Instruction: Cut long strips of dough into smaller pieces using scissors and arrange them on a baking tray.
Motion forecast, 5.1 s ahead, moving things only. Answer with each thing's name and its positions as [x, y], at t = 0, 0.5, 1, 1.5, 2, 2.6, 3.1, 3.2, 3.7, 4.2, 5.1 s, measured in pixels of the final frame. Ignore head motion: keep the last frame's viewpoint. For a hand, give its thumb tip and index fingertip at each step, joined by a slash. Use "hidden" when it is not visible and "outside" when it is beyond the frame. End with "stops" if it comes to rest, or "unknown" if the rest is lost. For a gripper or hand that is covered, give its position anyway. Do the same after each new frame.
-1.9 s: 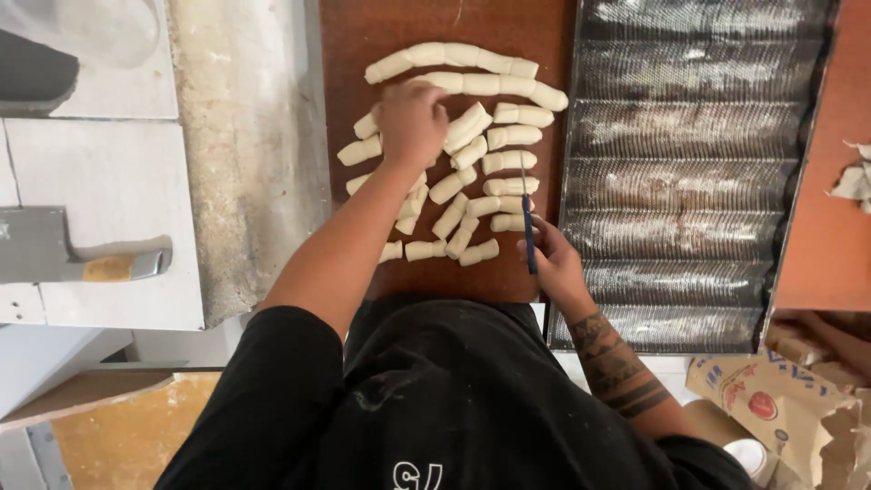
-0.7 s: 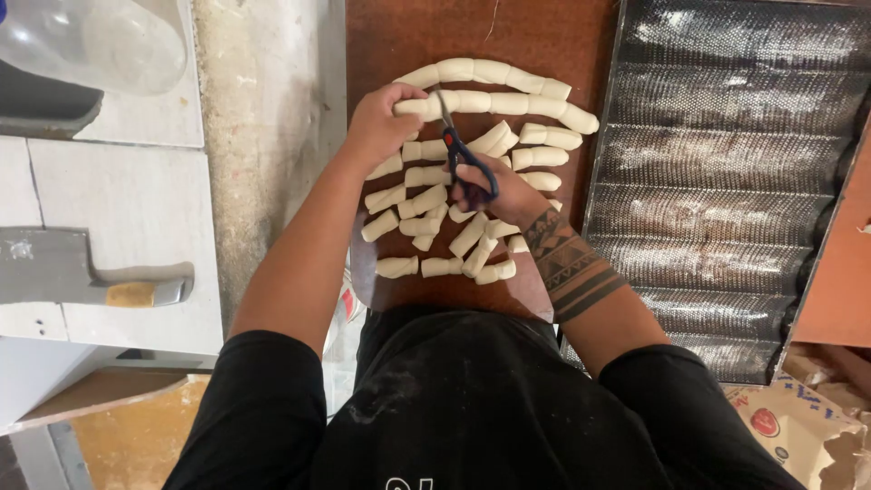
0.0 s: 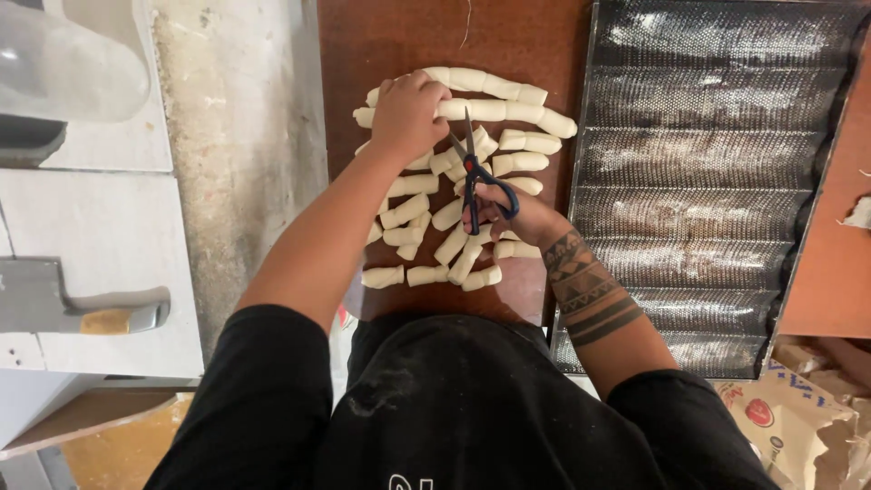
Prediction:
blue-handled scissors: [474, 170] [499, 159] [525, 173] [525, 159] [552, 176] [458, 160] [443, 119] [446, 114] [491, 153] [497, 143] outside
long dough strip: [490, 110] [511, 114] [523, 116] [539, 120] hidden hidden hidden hidden hidden hidden hidden
long arched dough strip: [465, 79] [465, 79] [465, 79] [465, 79] [465, 79] [463, 80] [465, 78] [464, 76] [478, 81] [501, 85] hidden
left hand: [439, 120]/[447, 101] [431, 123]/[437, 101] [486, 121]/[483, 110] [493, 129]/[500, 121] [472, 123]/[481, 110] [400, 95]/[404, 83] [408, 96]/[413, 74] [404, 95]/[410, 75] [460, 87]/[459, 61] [472, 93]/[477, 69] [419, 245]/[428, 220]
right hand: [474, 186]/[462, 200] [488, 182]/[487, 183] [520, 190]/[514, 199] [519, 172]/[513, 184] [537, 202]/[531, 199] [459, 180]/[447, 180] [440, 123]/[437, 150] [440, 128]/[446, 144] [475, 171]/[470, 171] [501, 156]/[476, 164] [531, 26]/[546, 7]

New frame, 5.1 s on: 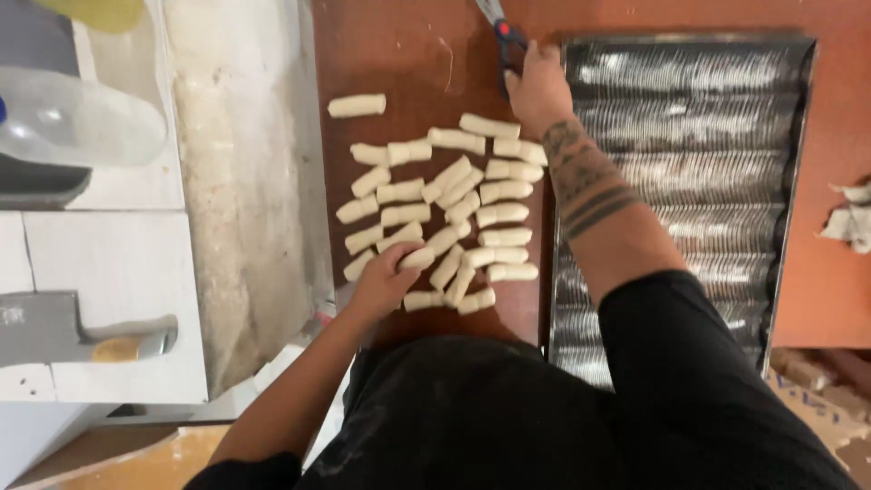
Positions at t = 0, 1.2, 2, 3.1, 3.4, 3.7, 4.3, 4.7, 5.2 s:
short dough piece: [512, 272] [595, 347] [599, 347] [588, 347] stops
short dough piece: [418, 259] [416, 364] [570, 374] [587, 388] [649, 354] [642, 338] [650, 350] stops
longer dough piece: [495, 256] [495, 256] [495, 256] [495, 256] [495, 256] [495, 256] [495, 256] [499, 256] [528, 291]
left hand: [414, 272]/[422, 248] [435, 383]/[426, 355] [580, 394]/[577, 370] [593, 403]/[591, 377] [640, 360]/[645, 344] [625, 339]/[634, 332] [601, 338]/[613, 314] [487, 311]/[464, 261] [476, 312]/[460, 259]
right hand: [508, 72]/[521, 55] [592, 362]/[607, 345] [602, 365]/[609, 343] [586, 406]/[589, 380] [651, 373]/[662, 356] [663, 365]/[670, 349] [649, 367]/[660, 351] [520, 284]/[529, 264] [542, 305]/[531, 292]

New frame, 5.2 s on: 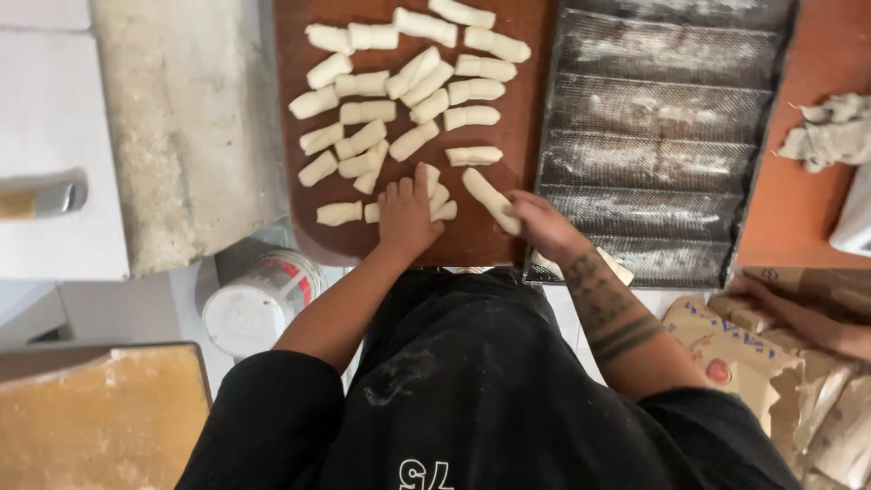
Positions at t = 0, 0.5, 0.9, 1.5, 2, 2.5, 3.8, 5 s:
longer dough piece: [490, 199] [635, 247] [643, 259] [657, 265] stops
short dough piece: hidden hidden hidden [631, 273] [709, 265] [695, 255] [703, 267] [703, 267]
short dough piece: hidden hidden hidden hidden hidden hidden [502, 250] [605, 208]
short dough piece: [427, 181] [452, 189] [463, 164] [631, 221] [625, 225] [629, 232] [490, 230] [567, 257]
left hand: [437, 225]/[420, 164] [463, 218]/[449, 165] [477, 178]/[454, 154] [635, 229]/[630, 210] [632, 237]/[618, 220] [641, 249]/[627, 219] [499, 241]/[487, 222] [574, 249]/[564, 236]
right hand: [504, 211]/[494, 200] [622, 262]/[634, 251] [648, 278]/[658, 259] [628, 299]/[645, 253] [696, 284]/[719, 263] [697, 278]/[707, 261] [561, 217]/[568, 204] [606, 228]/[615, 216]

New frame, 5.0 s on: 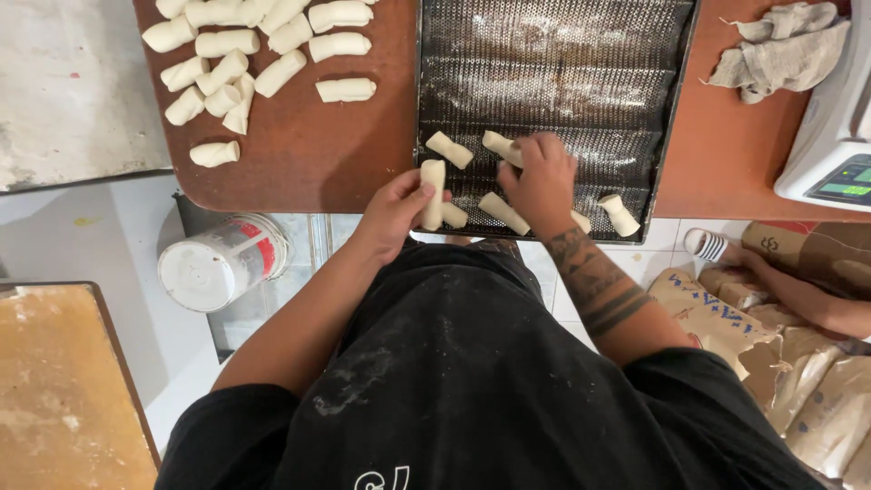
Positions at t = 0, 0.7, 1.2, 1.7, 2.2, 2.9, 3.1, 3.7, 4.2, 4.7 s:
short dough piece: [431, 193] [560, 146] [565, 157] stops
short dough piece: [346, 90] [346, 90] [355, 87] [458, 209] [618, 147] [623, 162] stops
short dough piece: hidden hidden hidden hidden hidden hidden hidden hidden [249, 135] [295, 159]
short dough piece: hidden hidden hidden hidden hidden hidden hidden hidden [234, 112] [292, 121]
short dough piece: hidden hidden hidden hidden hidden hidden hidden hidden [238, 109] [291, 113]
left hand: [433, 183]/[435, 172] [434, 193]/[428, 175] [346, 112]/[343, 72] [448, 220]/[467, 195] [450, 207]/[451, 167] [307, 178]/[296, 159] [235, 175]/[213, 142] [246, 123]/[211, 55] [256, 150]/[237, 86] [303, 132]/[317, 114]
right hand: [501, 168]/[510, 154] [555, 167]/[572, 156] [546, 175]/[560, 162] [461, 214]/[468, 179] [615, 158]/[632, 150] [549, 178]/[555, 173] [499, 173]/[505, 165] [416, 185]/[419, 174] [392, 195]/[399, 186] [286, 173]/[314, 129]

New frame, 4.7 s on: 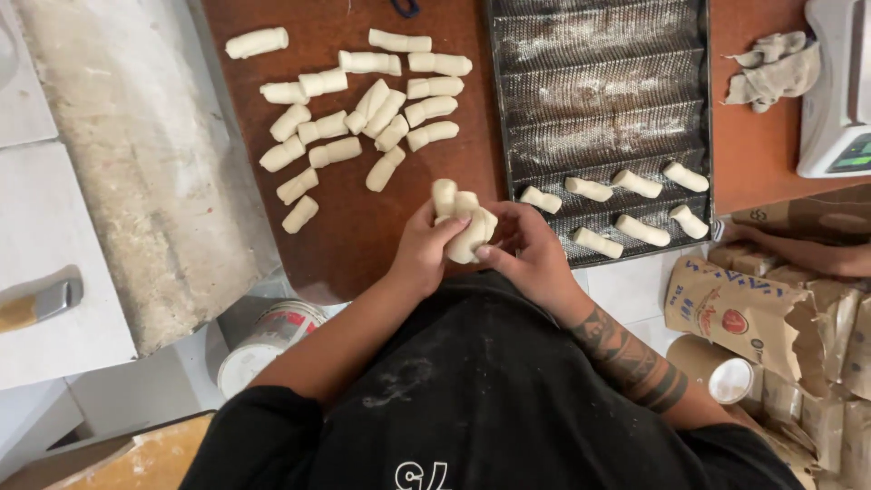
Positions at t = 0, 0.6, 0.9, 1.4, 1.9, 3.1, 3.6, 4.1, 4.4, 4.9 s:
short dough piece: [471, 237] [535, 232] [545, 164] [523, 151] [534, 149] stops
short dough piece: [465, 206] [444, 226] [435, 236] [437, 254] [465, 239] [564, 135] [585, 138] stops
short dough piece: hidden hidden hidden hidden hidden [461, 230] [509, 214] [651, 124] [611, 130] [630, 132]
short dough piece: [444, 199] [421, 203] [409, 217] [409, 240] [438, 222] [448, 220] [497, 196] [452, 206] [484, 214] [575, 190]
left hand: [466, 213]/[459, 194] [444, 207]/[436, 201] [434, 218]/[421, 212] [433, 240]/[420, 234] [457, 214]/[446, 219] [445, 199]/[448, 203] [508, 202]/[485, 192] [452, 195]/[441, 195] [484, 205]/[472, 203] [559, 190]/[558, 169]
right hand: [477, 251]/[489, 208] [519, 240]/[532, 229] [533, 180]/[552, 159] [531, 162]/[532, 146] [489, 210]/[481, 190] [569, 150]/[577, 134] [508, 226]/[510, 193] [636, 132]/[656, 112] [610, 141]/[615, 114] [580, 181]/[552, 200]

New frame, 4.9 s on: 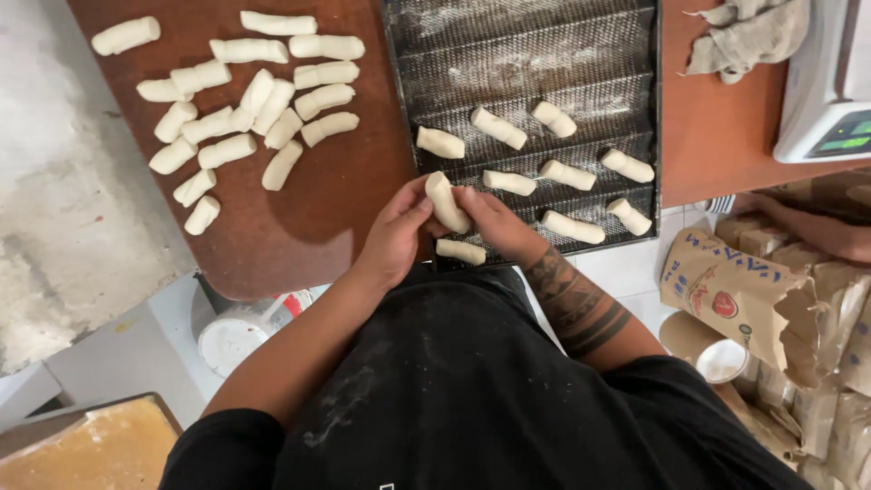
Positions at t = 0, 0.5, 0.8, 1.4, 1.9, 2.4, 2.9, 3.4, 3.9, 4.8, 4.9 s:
short dough piece: [446, 201] [605, 106] [595, 107] [609, 113] stops
short dough piece: [282, 165] [282, 165] [282, 165] [294, 160] [310, 184] [315, 186] [341, 160] [395, 199] [445, 136] [434, 80] [434, 80]
short dough piece: [329, 127] [329, 127] [329, 127] [329, 127] [329, 127] [329, 127] [329, 127] [372, 203] [359, 233] [432, 205] [445, 194]
left hand: [431, 200]/[438, 174] [403, 213]/[405, 195] [393, 230]/[392, 211] [306, 176]/[281, 160] [314, 202]/[299, 180] [322, 204]/[308, 183] [337, 172]/[332, 156] [373, 210]/[388, 184] [370, 241]/[376, 220] [432, 217]/[419, 180] [436, 220]/[427, 182]
right hand: [457, 189]/[435, 208] [594, 124]/[617, 112] [608, 117]/[617, 112] [523, 216]/[509, 237] [546, 387]/[535, 331] outside [424, 456]/[366, 401] [415, 226]/[415, 219] [439, 147]/[447, 146] [430, 212]/[420, 197] [445, 193]/[435, 182]

